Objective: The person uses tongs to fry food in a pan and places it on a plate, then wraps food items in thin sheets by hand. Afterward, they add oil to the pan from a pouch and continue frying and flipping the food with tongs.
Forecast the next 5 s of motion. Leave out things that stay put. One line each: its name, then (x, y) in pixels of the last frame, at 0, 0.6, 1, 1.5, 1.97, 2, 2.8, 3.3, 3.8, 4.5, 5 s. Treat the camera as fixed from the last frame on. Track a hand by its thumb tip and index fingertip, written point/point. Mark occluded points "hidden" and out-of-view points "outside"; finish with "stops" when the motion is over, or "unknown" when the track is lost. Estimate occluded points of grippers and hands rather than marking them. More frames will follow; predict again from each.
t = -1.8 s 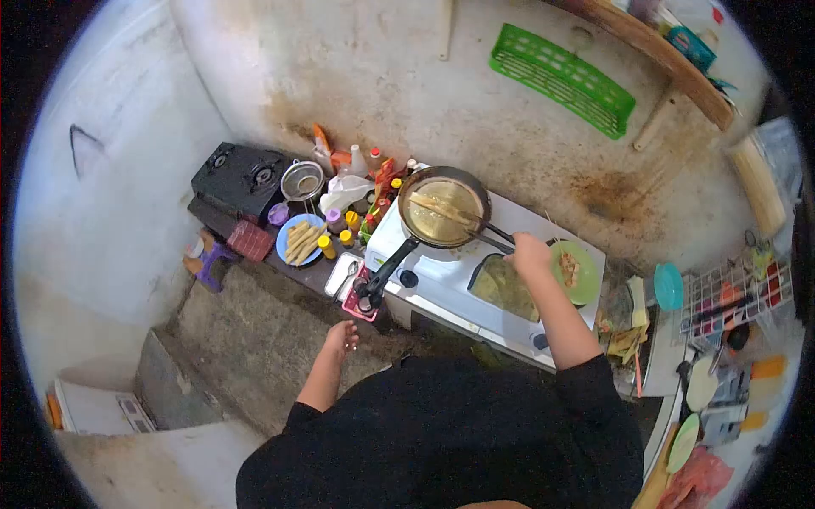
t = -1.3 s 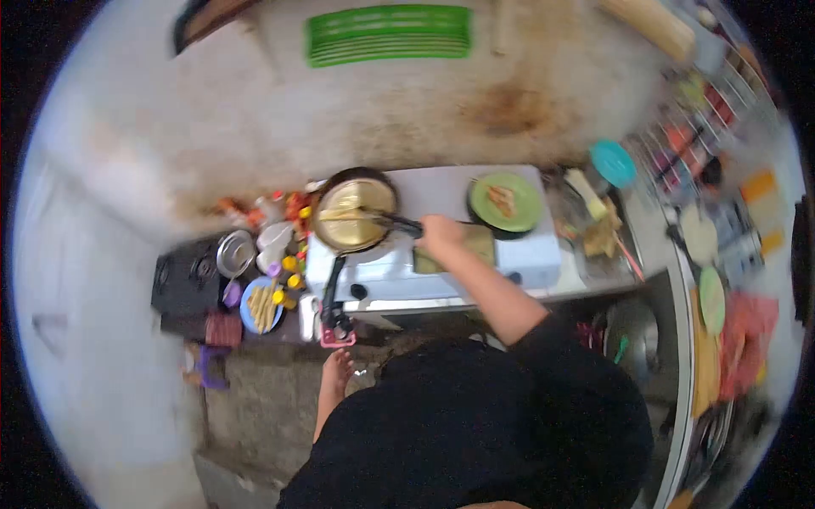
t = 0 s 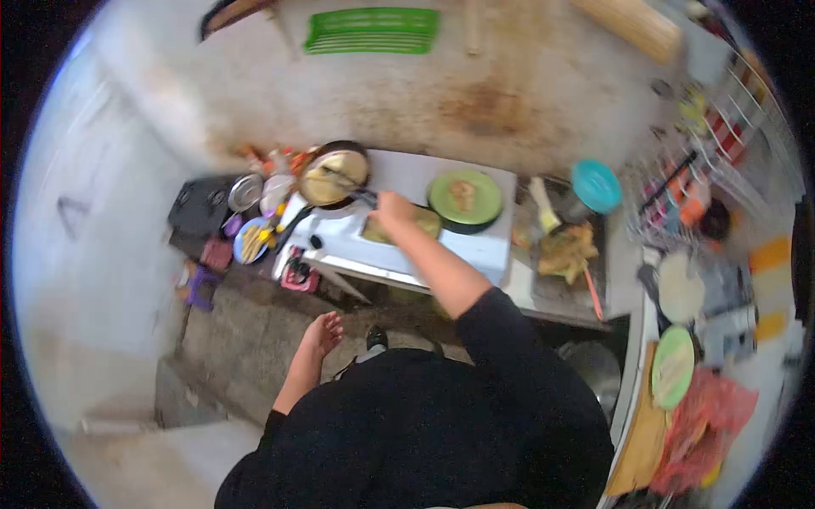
black kitchen tongs: (353, 187) (323, 178) (325, 189) (309, 176) (307, 186) (309, 186) (331, 183) (315, 179) (319, 185) (332, 193) (317, 191)
golden fried spring roll: (329, 179) (314, 175) (314, 175) (308, 178) (319, 173) (320, 172) (319, 172) (308, 166) (310, 167) (320, 175) (302, 178)
left hand: (328, 315)/(334, 314) (249, 306)/(252, 304) (246, 279)/(249, 279) (251, 277)/(254, 277) (247, 283)/(250, 284) (247, 282)/(250, 283) (249, 294)/(250, 292) (252, 295)/(255, 294) (254, 292)/(257, 291) (262, 277)/(265, 278) (260, 277)/(262, 277)
right hand: (369, 216)/(383, 205) (338, 201)/(352, 191) (339, 205)/(343, 193) (322, 194)/(327, 178) (327, 200)/(330, 184) (328, 201)/(332, 185) (335, 189)/(347, 201) (317, 180)/(327, 193) (322, 197)/(334, 207) (332, 218)/(351, 215) (318, 215)/(340, 210)

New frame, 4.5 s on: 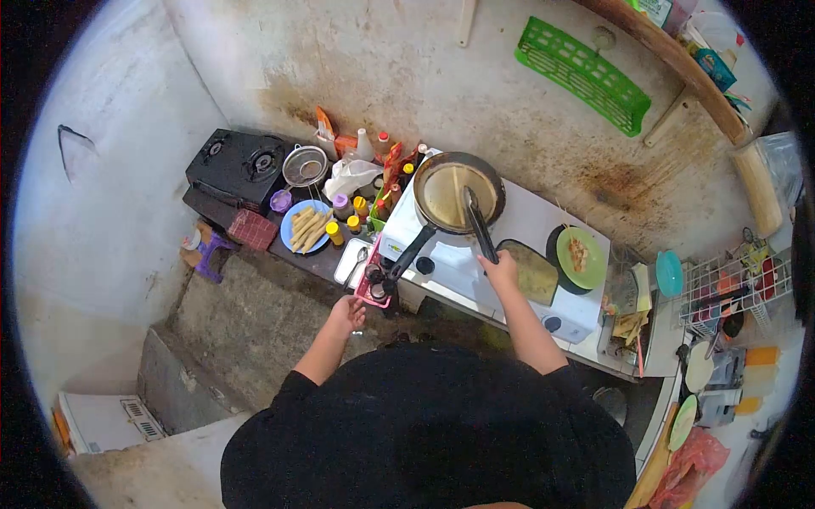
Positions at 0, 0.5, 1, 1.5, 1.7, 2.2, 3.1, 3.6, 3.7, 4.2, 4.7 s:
black kitchen tongs: (480, 227) (475, 224) (478, 231) (487, 224) (490, 222) (495, 213) (485, 226) (509, 218) (505, 222) (492, 206) (487, 209)
left hand: (354, 296)/(357, 297) (353, 297)/(356, 297) (369, 281)/(372, 282) (382, 272)/(383, 275) (383, 272)/(383, 275) (380, 274)/(383, 275) (376, 274)/(378, 278) (379, 275)/(380, 278) (378, 274)/(380, 277) (377, 273)/(379, 275) (371, 277)/(373, 279)
right hand: (479, 258)/(496, 257) (477, 256)/(496, 254) (484, 260)/(505, 249) (490, 253)/(509, 244) (495, 252)/(512, 245) (511, 229)/(522, 240) (503, 238)/(512, 252) (530, 238)/(533, 234) (527, 238)/(527, 234) (506, 235)/(521, 224) (509, 233)/(521, 218)

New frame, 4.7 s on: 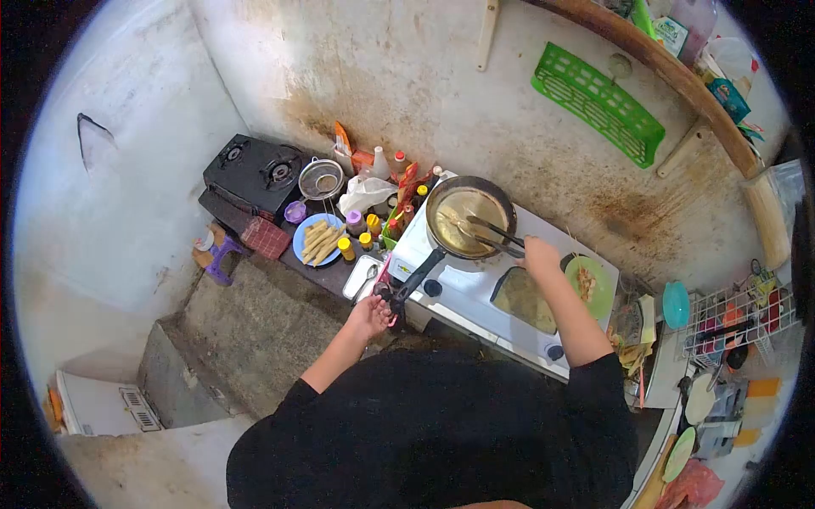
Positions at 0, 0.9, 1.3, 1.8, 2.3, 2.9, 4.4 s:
black kitchen tongs: (497, 237) (495, 208) (483, 203) (500, 207) (501, 209) (496, 207) (507, 208)
left hand: (378, 297)/(380, 299) (382, 299)/(386, 299) (375, 302)/(379, 304) (366, 308)/(368, 311) (372, 301)/(376, 304) (367, 316)/(369, 319) (373, 314)/(376, 317)
right hand: (517, 262)/(529, 247) (524, 204)/(523, 198) (496, 182)/(499, 183) (532, 202)/(524, 187) (533, 205)/(529, 195) (514, 186)/(517, 187) (529, 202)/(529, 190)

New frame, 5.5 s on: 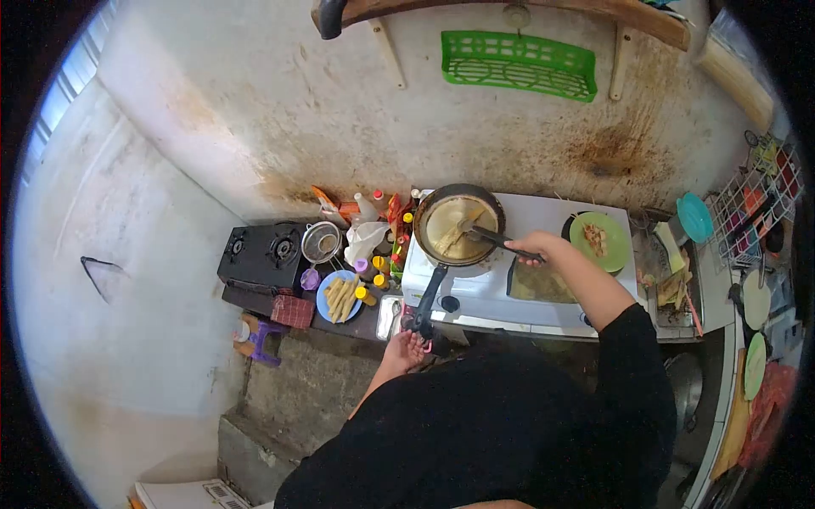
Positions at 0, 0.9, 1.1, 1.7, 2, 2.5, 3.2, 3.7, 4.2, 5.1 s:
black kitchen tongs: (500, 242) (475, 239) (479, 239) (501, 257) (511, 264) (519, 267) (499, 230) (507, 231) (501, 235) (499, 236)
golden fried spring roll: (458, 230) (445, 201) (450, 199) (473, 213) (485, 221) (495, 228) (474, 194) (473, 203) (467, 207) (468, 210)
right hand: (503, 243)/(523, 258) (490, 271)/(503, 266) (494, 273)/(508, 265) (514, 291)/(526, 281) (522, 299)/(536, 291) (530, 303)/(544, 294) (514, 263)/(528, 251) (524, 256)/(538, 244) (522, 260)/(532, 245) (517, 264)/(528, 257)

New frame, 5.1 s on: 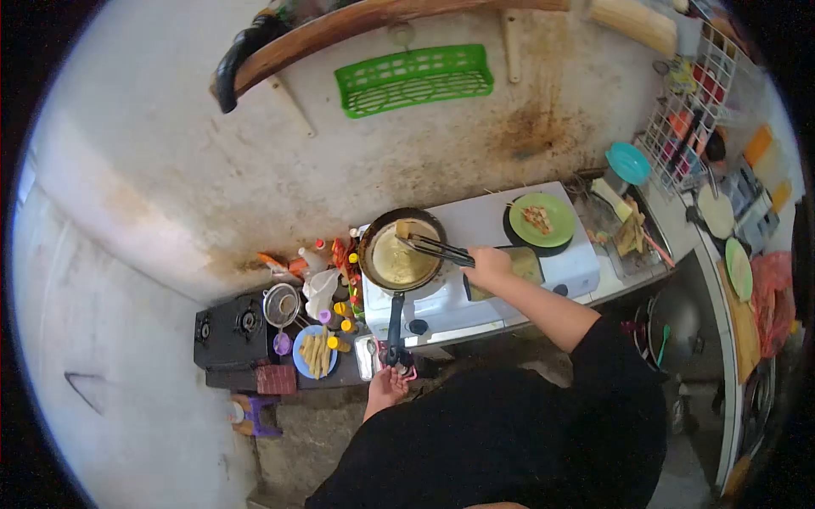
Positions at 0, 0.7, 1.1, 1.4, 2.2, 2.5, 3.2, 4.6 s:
black kitchen tongs: (439, 249) (440, 256) (494, 225) (629, 215) (672, 236) (672, 240) (676, 241) (600, 264)
golden fried spring roll: (404, 234) (401, 238) (454, 191) (593, 173) (639, 226) stops
left hand: (387, 369)/(390, 369) (401, 369)/(406, 371) (421, 369)/(423, 371) (461, 359)/(464, 362) (552, 340)/(556, 341) (556, 337)/(562, 337) (568, 322)/(573, 323) (537, 343)/(541, 343)
right hand: (465, 270)/(473, 259) (466, 277)/(474, 265) (511, 250)/(515, 260) (643, 247)/(642, 254) (681, 262)/(686, 255) (680, 266)/(685, 257) (681, 266)/(689, 259) (609, 290)/(623, 264)

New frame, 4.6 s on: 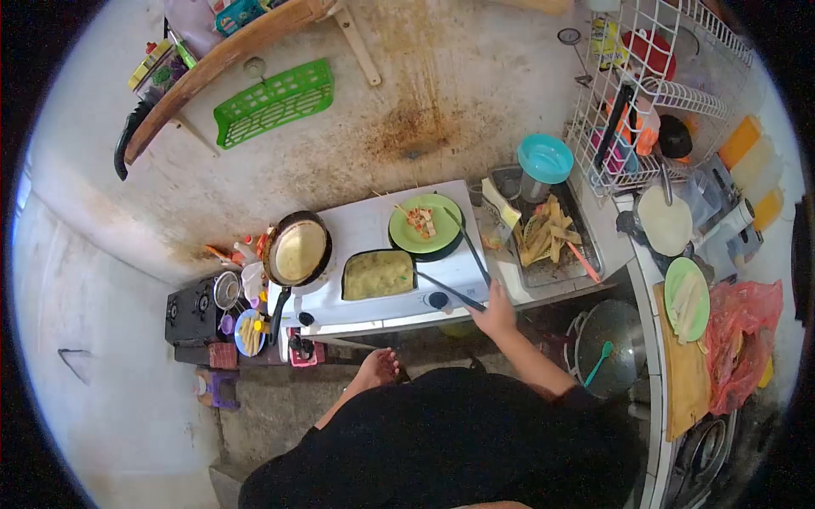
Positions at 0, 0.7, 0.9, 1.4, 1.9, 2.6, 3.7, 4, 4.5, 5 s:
black kitchen tongs: (465, 277) (433, 229) (430, 222) stops
pale uncooked spring roll: (691, 305) (691, 305) (691, 305) (691, 305) (691, 305) (698, 306) (579, 292) (566, 296) (432, 283) (274, 240)
left hand: (387, 350)/(389, 351) (338, 361)/(340, 364) (340, 355)/(342, 358) (344, 357)/(346, 360) (367, 336)/(371, 337) (517, 300)/(520, 303) (575, 293)/(570, 291) (561, 303)/(549, 286) (426, 289)/(428, 290) (297, 367)/(295, 366)
right hand: (472, 307)/(497, 279) (424, 258)/(453, 232) (421, 249)/(449, 224) (426, 253)/(451, 227) (629, 282)/(632, 271) (696, 306)/(697, 307) (594, 296)/(582, 285) (580, 302)/(568, 290) (429, 281)/(426, 273) (274, 241)/(273, 237)

